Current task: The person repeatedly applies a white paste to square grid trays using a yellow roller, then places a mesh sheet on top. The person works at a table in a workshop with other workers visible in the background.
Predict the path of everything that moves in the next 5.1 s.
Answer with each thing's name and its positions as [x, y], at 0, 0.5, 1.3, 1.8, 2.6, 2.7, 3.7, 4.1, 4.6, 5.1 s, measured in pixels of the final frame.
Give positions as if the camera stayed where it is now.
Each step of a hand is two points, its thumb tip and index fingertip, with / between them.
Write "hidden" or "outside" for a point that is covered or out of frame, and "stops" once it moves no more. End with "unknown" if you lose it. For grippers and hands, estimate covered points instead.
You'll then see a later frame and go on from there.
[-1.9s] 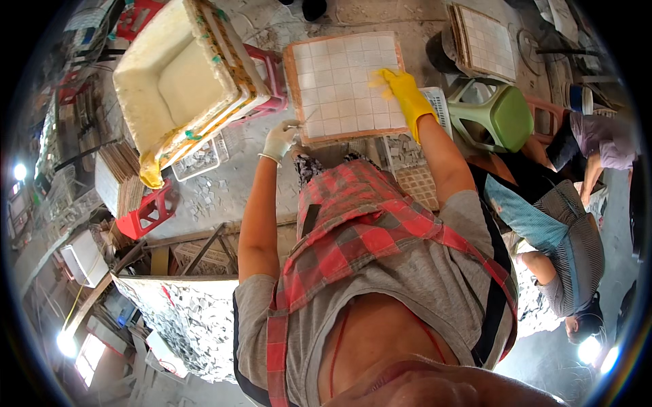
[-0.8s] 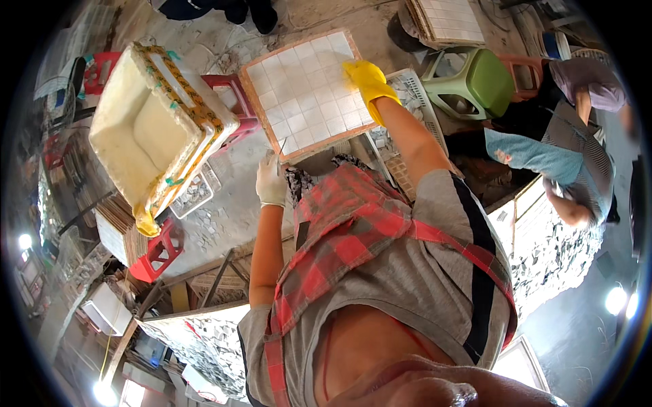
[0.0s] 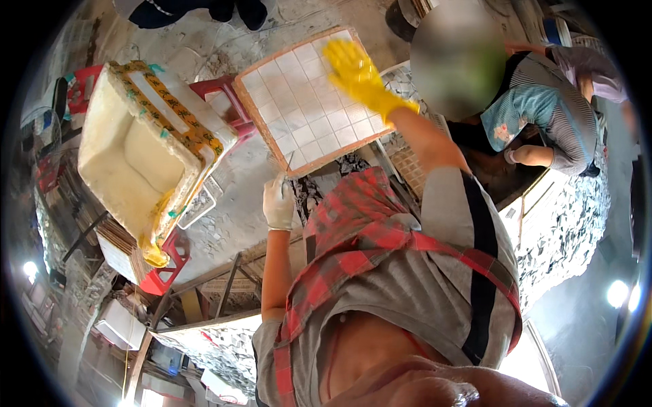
thin metal pick: [288, 164] [286, 176] [265, 202] [255, 190] [150, 124] [156, 128] [109, 238] [157, 233] [262, 194] [281, 159]
white mesh sheet: hidden hidden hidden hidden hidden hidden [137, 158] [113, 199] [277, 111] [317, 105]
left hand: [284, 184]/[285, 173] [281, 195]/[280, 185] [263, 218]/[260, 211] [253, 209]/[249, 199] [148, 133]/[151, 129] [153, 138]/[156, 134] [118, 248]/[115, 240] [167, 252]/[162, 243] [254, 198]/[261, 183] [277, 174]/[279, 166]
right hand: [325, 98]/[316, 82] [272, 99]/[258, 89] [318, 43]/[322, 22] [332, 121]/[328, 102] [271, 151]/[237, 125] [225, 168]/[190, 145] [133, 138]/[139, 134] [92, 153]/[91, 139] [320, 35]/[318, 31] [348, 73]/[337, 79]

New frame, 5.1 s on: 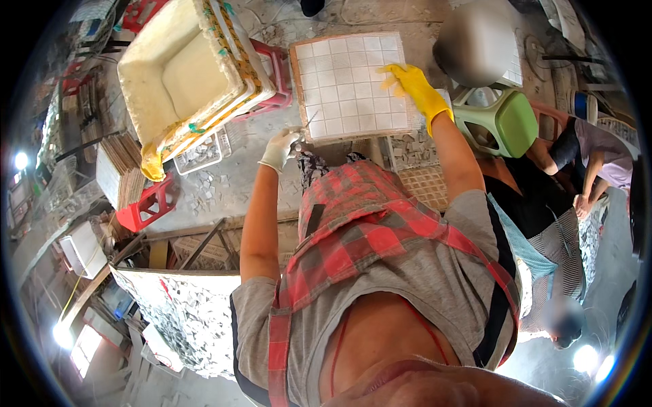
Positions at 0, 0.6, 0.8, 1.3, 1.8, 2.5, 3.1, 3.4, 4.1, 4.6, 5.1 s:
thin metal pick: [307, 123] [301, 125] [293, 121] [311, 130] [309, 132] [306, 137] [276, 156] [276, 164] [248, 122] [193, 46] [196, 76]
left hand: [298, 135]/[301, 130] [294, 130]/[297, 126] [292, 135]/[291, 128] [304, 144]/[305, 132] [296, 148]/[299, 137] [294, 154]/[295, 144] [269, 170]/[268, 164] [269, 178]/[267, 170] [241, 139]/[240, 127] [190, 57]/[191, 55] [189, 78]/[193, 76]
right hand: [393, 67]/[381, 70] [387, 68]/[381, 67] [387, 73]/[381, 71] [388, 64]/[391, 67] [344, 51]/[341, 39] [320, 87]/[313, 69] [345, 73]/[345, 56] [346, 76]/[346, 61] [435, 80]/[447, 70] [390, 76]/[390, 53] [183, 81]/[176, 51]

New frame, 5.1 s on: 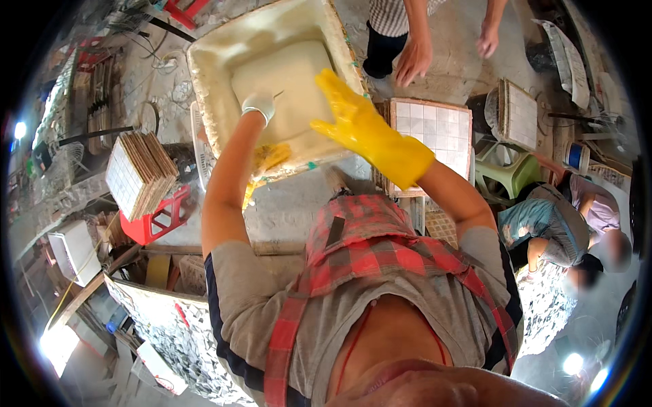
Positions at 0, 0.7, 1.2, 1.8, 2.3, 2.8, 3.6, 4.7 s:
thin metal pick: [276, 96] [182, 97] [207, 262] [187, 239] [205, 252] [279, 67] [268, 90] [346, 171]
white mesh sheet: hidden hidden hidden hidden hidden hidden [291, 90] [403, 113]
left hand: [269, 97]/[271, 95] [184, 116]/[180, 105] [203, 263]/[201, 259] [199, 254]/[193, 248] [210, 259]/[205, 252] [268, 76]/[271, 71] [259, 102]/[260, 96] [339, 191]/[338, 176]
right hand: [324, 114]/[328, 77] [290, 140]/[271, 139] [283, 58]/[294, 45] [250, 77]/[254, 63] [247, 116]/[239, 111] [311, 99]/[314, 95] [300, 92]/[311, 83] [465, 65]/[458, 55]

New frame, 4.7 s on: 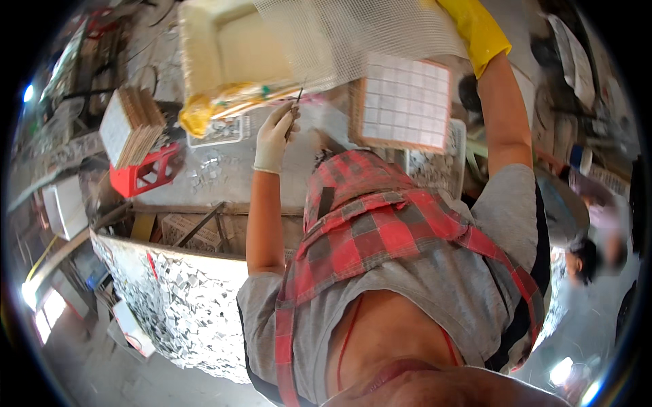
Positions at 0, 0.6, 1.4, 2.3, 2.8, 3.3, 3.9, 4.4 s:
thin metal pick: [298, 97] [361, 129] [379, 65] [367, 102] [359, 125] [354, 129] [359, 130] [363, 130]
white mesh sheet: [351, 36] [417, 103] [486, 135] [468, 124] [407, 100] [403, 101] [408, 102] [400, 102]
left hand: [289, 114]/[292, 104] [351, 134]/[353, 133] [365, 66]/[372, 57] [367, 95]/[367, 91] [347, 134]/[350, 131] [345, 135]/[347, 131] [345, 138]/[349, 126] [351, 144]/[358, 132]
right hand: outside [462, 104]/[452, 101] [507, 150]/[499, 145] [494, 133]/[485, 128] [444, 93]/[435, 93] [436, 98]/[429, 98] [434, 95]/[427, 96] [432, 94]/[427, 95]

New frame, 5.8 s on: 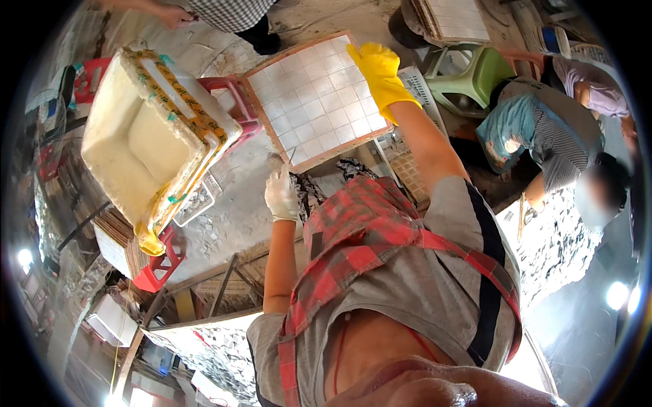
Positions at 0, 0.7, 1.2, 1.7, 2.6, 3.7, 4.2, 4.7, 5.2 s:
thin metal pick: [291, 157] [281, 179] [262, 193] [251, 195] [145, 128] [127, 147] [139, 223] [241, 172] [290, 156]
white mesh sheet: hidden hidden hidden hidden hidden [181, 110] [166, 113] [264, 65] [324, 99]
left hand: [285, 180]/[286, 166] [282, 189]/[278, 180] [262, 207]/[258, 199] [251, 208]/[247, 200] [140, 136]/[140, 131] [126, 162]/[125, 154] [147, 242]/[142, 232] [235, 180]/[239, 163] [281, 173]/[285, 164]
right hand: [343, 56]/[354, 52] [310, 116]/[301, 105] [310, 77]/[306, 61] [289, 100]/[285, 85] [394, 88]/[392, 69] [179, 105]/[180, 98] [131, 95]/[132, 90] outside [358, 68]/[346, 74]

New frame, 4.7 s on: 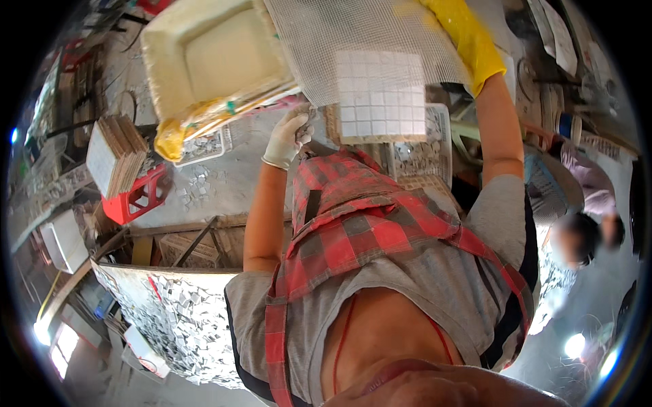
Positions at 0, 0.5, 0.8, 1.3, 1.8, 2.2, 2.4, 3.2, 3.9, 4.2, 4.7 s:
thin metal pick: [310, 114] [339, 128] [330, 126] [336, 125] [320, 133] [342, 136] [342, 136] [340, 136] [404, 71] [402, 70] [400, 65]
white mesh sheet: [367, 46] [378, 98] [374, 96] [373, 96] stops
left hand: [302, 118]/[309, 108] [327, 138]/[330, 134] [322, 132]/[326, 128] [324, 135]/[327, 131] [321, 142]/[321, 135] [335, 149]/[340, 135] [335, 150]/[339, 137] [331, 153]/[334, 141] [390, 83]/[398, 74] [391, 79]/[395, 72] [388, 75]/[394, 66]
right hand: outside [423, 84]/[412, 84] [420, 78]/[409, 78] [413, 83]/[407, 83] [412, 86]/[406, 85] [414, 83]/[414, 85] [413, 81]/[415, 84] [359, 91]/[359, 72] [460, 134]/[461, 126] [461, 147]/[460, 141] [454, 147]/[453, 141]

